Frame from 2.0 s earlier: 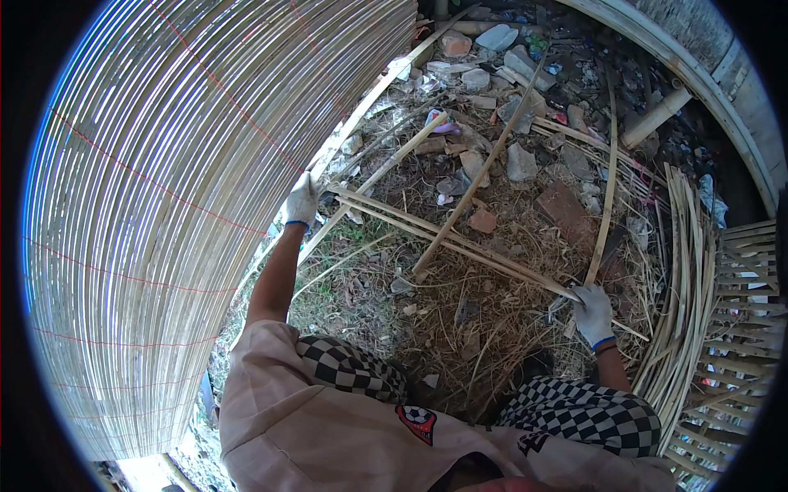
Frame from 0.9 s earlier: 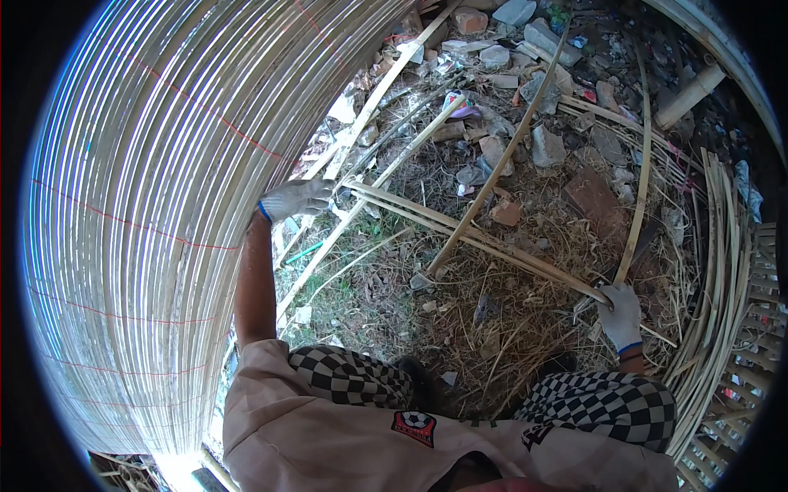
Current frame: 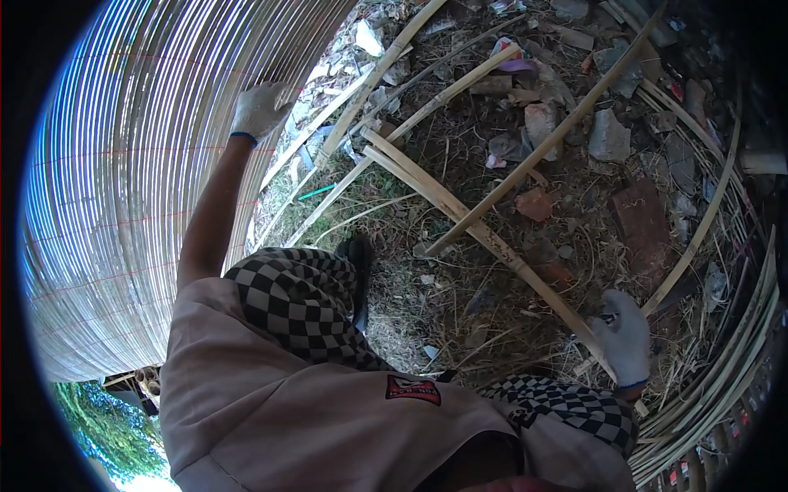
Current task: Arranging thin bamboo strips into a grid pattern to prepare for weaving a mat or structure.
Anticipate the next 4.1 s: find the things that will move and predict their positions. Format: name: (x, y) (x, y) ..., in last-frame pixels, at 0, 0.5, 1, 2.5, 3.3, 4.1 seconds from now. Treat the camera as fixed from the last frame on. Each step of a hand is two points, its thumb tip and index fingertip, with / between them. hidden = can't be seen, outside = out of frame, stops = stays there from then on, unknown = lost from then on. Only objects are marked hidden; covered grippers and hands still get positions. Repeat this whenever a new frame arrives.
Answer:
bamboo slat blind with red string: (154, 172) (230, 73) (253, 75) (230, 53) stops
long flat bamboo strip: (483, 231) (483, 231) (483, 231) (526, 254) (547, 260) (543, 252)
flat bamboo strip: (470, 226) (470, 226) (470, 226) (514, 243) (544, 245) (541, 238)
dark-bladed machete: (675, 295) (675, 295) (675, 295) hidden (603, 316) (503, 389)
left hand: (290, 103)/(283, 83) (334, 22)/(333, 14) (345, 68)/(354, 51) (442, 189)/(455, 171) (439, 190)/(441, 170) (443, 187)/(450, 168)
right hand: (598, 323)/(610, 293) (679, 414)/(708, 371) (589, 355)/(612, 329) (640, 314)/(653, 321) (573, 312)/(582, 326) (470, 423)/(483, 432)

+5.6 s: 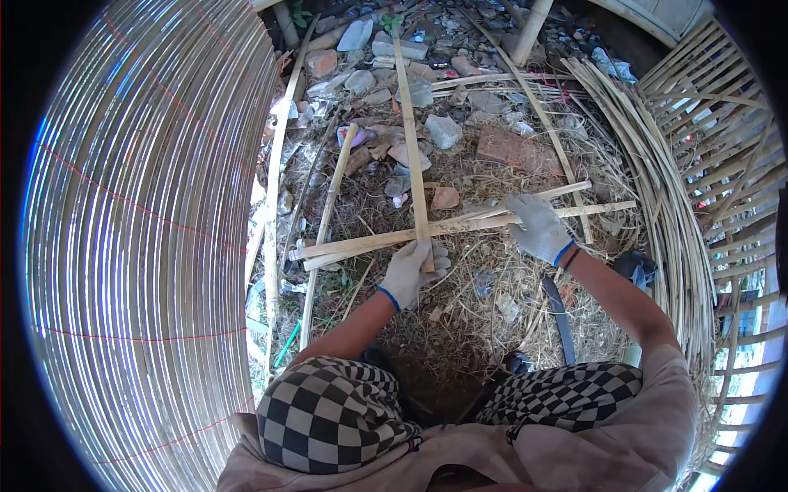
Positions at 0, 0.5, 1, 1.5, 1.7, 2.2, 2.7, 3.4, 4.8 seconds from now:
long flat bamboo strip: (462, 223) (463, 221) (458, 222) (464, 214) (467, 213) (456, 226) (443, 226) (459, 221) (455, 220)
flat bamboo strip: (446, 226) (449, 224) (445, 224) (446, 222) (449, 230) (444, 232) (443, 232) (441, 231) (419, 237)
straight tapered bamboo strip: (410, 135) (420, 145) (416, 157) (414, 149) (415, 148) (418, 168) stops
left hand: (426, 242)/(435, 245) (430, 240)/(437, 248) (425, 245)/(435, 251) (416, 241)/(428, 247) (414, 242)/(426, 246) (422, 247)/(429, 250) (345, 259)/(336, 249) (293, 268)/(292, 259) (253, 277)/(255, 292)
right hand: (516, 223)/(511, 204) (522, 230)/(516, 207) (517, 220)/(509, 193) (508, 210)/(507, 200) (499, 216)/(496, 208) (503, 225)/(497, 208) (508, 220)/(499, 210) (501, 216)/(498, 209) (491, 220)/(485, 208)

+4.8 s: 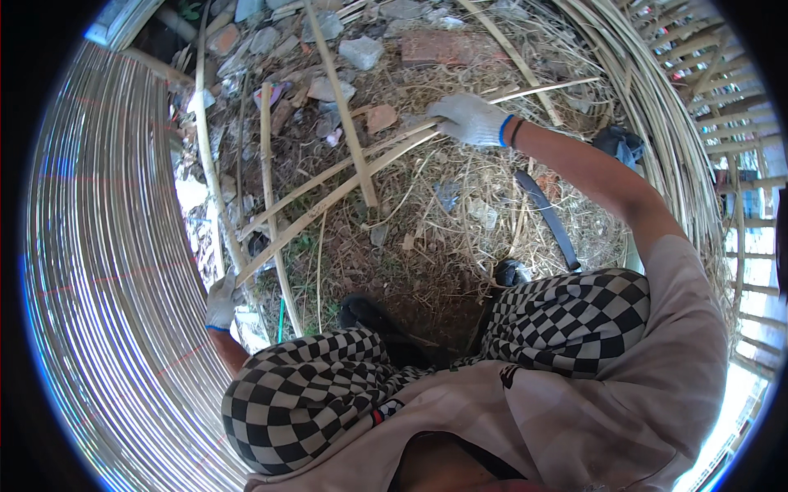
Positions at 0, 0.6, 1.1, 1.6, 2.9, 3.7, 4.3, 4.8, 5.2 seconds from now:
long flat bamboo strip: (400, 138) (387, 139) (387, 139) (387, 139) (380, 140) (396, 143) (400, 143) (403, 139) (401, 136)
flat bamboo strip: (376, 166) (355, 214) (363, 265) (365, 226) (401, 12) stops
long pale bamboo strip: (203, 141) (203, 141) (203, 141) (203, 141) (198, 173) (207, 139) (203, 133) (204, 127) (201, 124)
long curved bamboo strip: (508, 49) (508, 49) (508, 49) (508, 49) (508, 49) (508, 49) (508, 49) (498, 16) (497, 8)
left hand: (229, 271)/(237, 284) (220, 328)/(229, 337) (222, 319)/(230, 326) (202, 298)/(210, 279) (256, 250)/(232, 248) (226, 241)/(227, 240) (222, 244)/(227, 241) stops
right hand: (441, 126)/(432, 115) (432, 165)/(417, 141) (455, 226)/(466, 214) (476, 199)/(478, 194) (439, 116)/(426, 113) (409, 148)/(396, 129) (539, 102)/(558, 97) (553, 100)/(563, 105) (568, 94)/(572, 86)

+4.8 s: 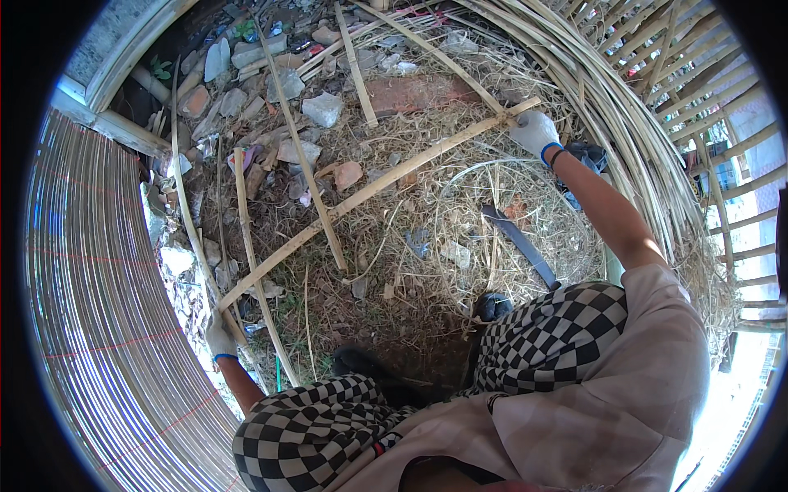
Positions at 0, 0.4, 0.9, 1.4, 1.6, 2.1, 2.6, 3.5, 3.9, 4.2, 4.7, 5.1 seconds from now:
long flat bamboo strip: (372, 188) (370, 185) (372, 189) (370, 186) (371, 187) (370, 189) (371, 188) (358, 200) stops
straight tapered bamboo strip: (294, 138) (294, 138) (294, 138) (294, 138) (294, 138) (294, 138) (294, 138) (294, 138) (294, 138) (290, 156) (300, 150) (296, 151)
long pale bamboo strip: (181, 197) (178, 194) (181, 198) (178, 191) (181, 190) (179, 194) (176, 192) (185, 212) (184, 220) (186, 223) (190, 228) (191, 233)
right hand: (508, 127)/(520, 129) (523, 117)/(526, 109) (517, 126)/(524, 122) (535, 104)/(542, 110) (532, 110)/(540, 101) (522, 112)/(533, 92) (529, 110)/(540, 99) (523, 116)/(523, 101) (351, 165)/(352, 155) (306, 183)/(313, 190) (316, 178)/(331, 182) (317, 179)/(339, 181)

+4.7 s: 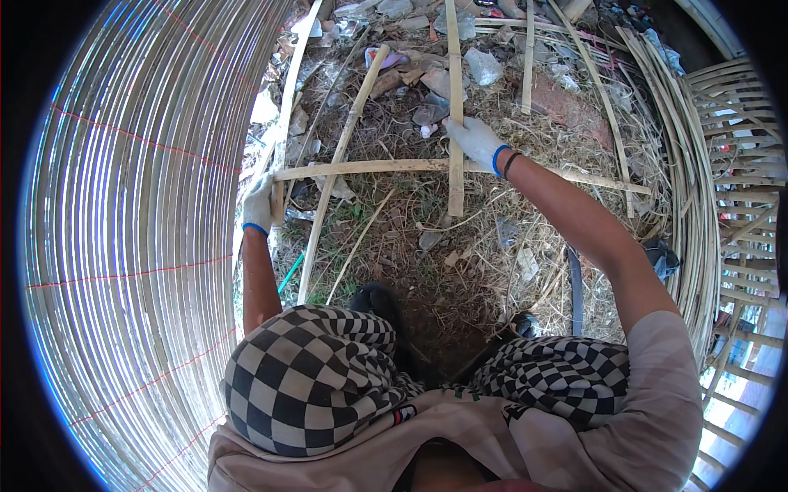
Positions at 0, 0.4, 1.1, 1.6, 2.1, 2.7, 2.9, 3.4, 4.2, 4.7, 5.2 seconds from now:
straight tapered bamboo strip: (456, 89) (457, 86) (454, 91) (457, 90) (454, 91) (448, 93) (459, 92) (456, 90) (453, 93) (453, 107) (458, 107)
long pale bamboo strip: (289, 89) (288, 93) (287, 91) (290, 91) (287, 88) (286, 108) (286, 108) (286, 108) (286, 108) (286, 108) (287, 122)
narrow bamboo strip with blunt end: (332, 172) (332, 172) (332, 172) (332, 172) (332, 172) (323, 182) (319, 204) hidden hidden hidden hidden
left hand: (270, 179)/(271, 174) (271, 179)/(272, 170) (266, 175)/(270, 173) (273, 178)/(276, 178) (280, 174)/(262, 177) (316, 264)/(305, 265) (309, 279)/(300, 279) (262, 291)/(256, 284) (306, 185)/(297, 156) (278, 253)/(259, 215) (283, 248)/(271, 217)
right hand: (442, 120)/(447, 133) (444, 122)/(456, 136) (442, 125)/(457, 135) (447, 125)/(460, 141) (446, 125)/(459, 142) (442, 124)/(457, 148) (452, 125)/(465, 145) (446, 126)/(460, 143) (446, 121)/(459, 141) (442, 127)/(454, 150) (449, 122)/(459, 139)

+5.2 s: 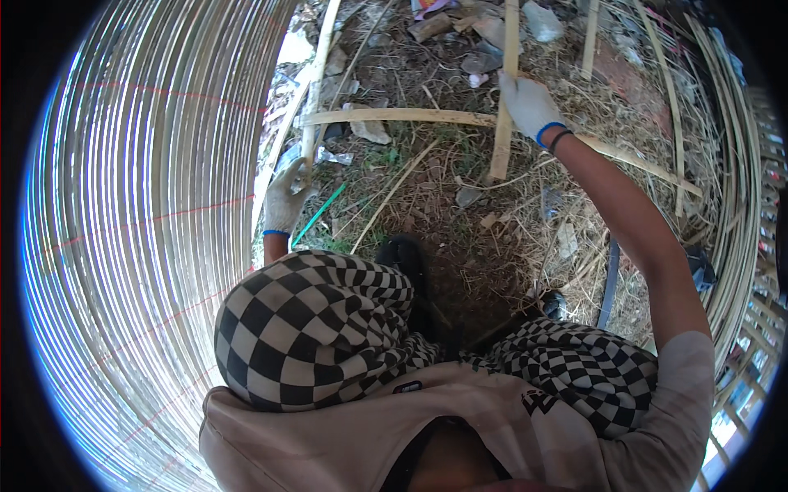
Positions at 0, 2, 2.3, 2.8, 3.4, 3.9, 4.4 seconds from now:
straight tapered bamboo strip: (511, 59) (508, 55) (508, 55) (513, 51) (515, 39) (512, 38) (511, 49)
long pale bamboo strip: (320, 61) (324, 55) (335, 38) stops
left hand: (312, 190)/(302, 159) (322, 130)/(309, 90) (490, 168)/(497, 96) (504, 169)/(515, 110) (498, 160)/(515, 118) (494, 153)/(511, 112) (500, 160)/(509, 103)
right hand: (500, 74)/(509, 94) (497, 69)/(512, 92) (504, 65)/(512, 93) (504, 69)/(511, 99) (692, 179)/(693, 185) (676, 192)/(679, 197) (679, 188)/(679, 195)

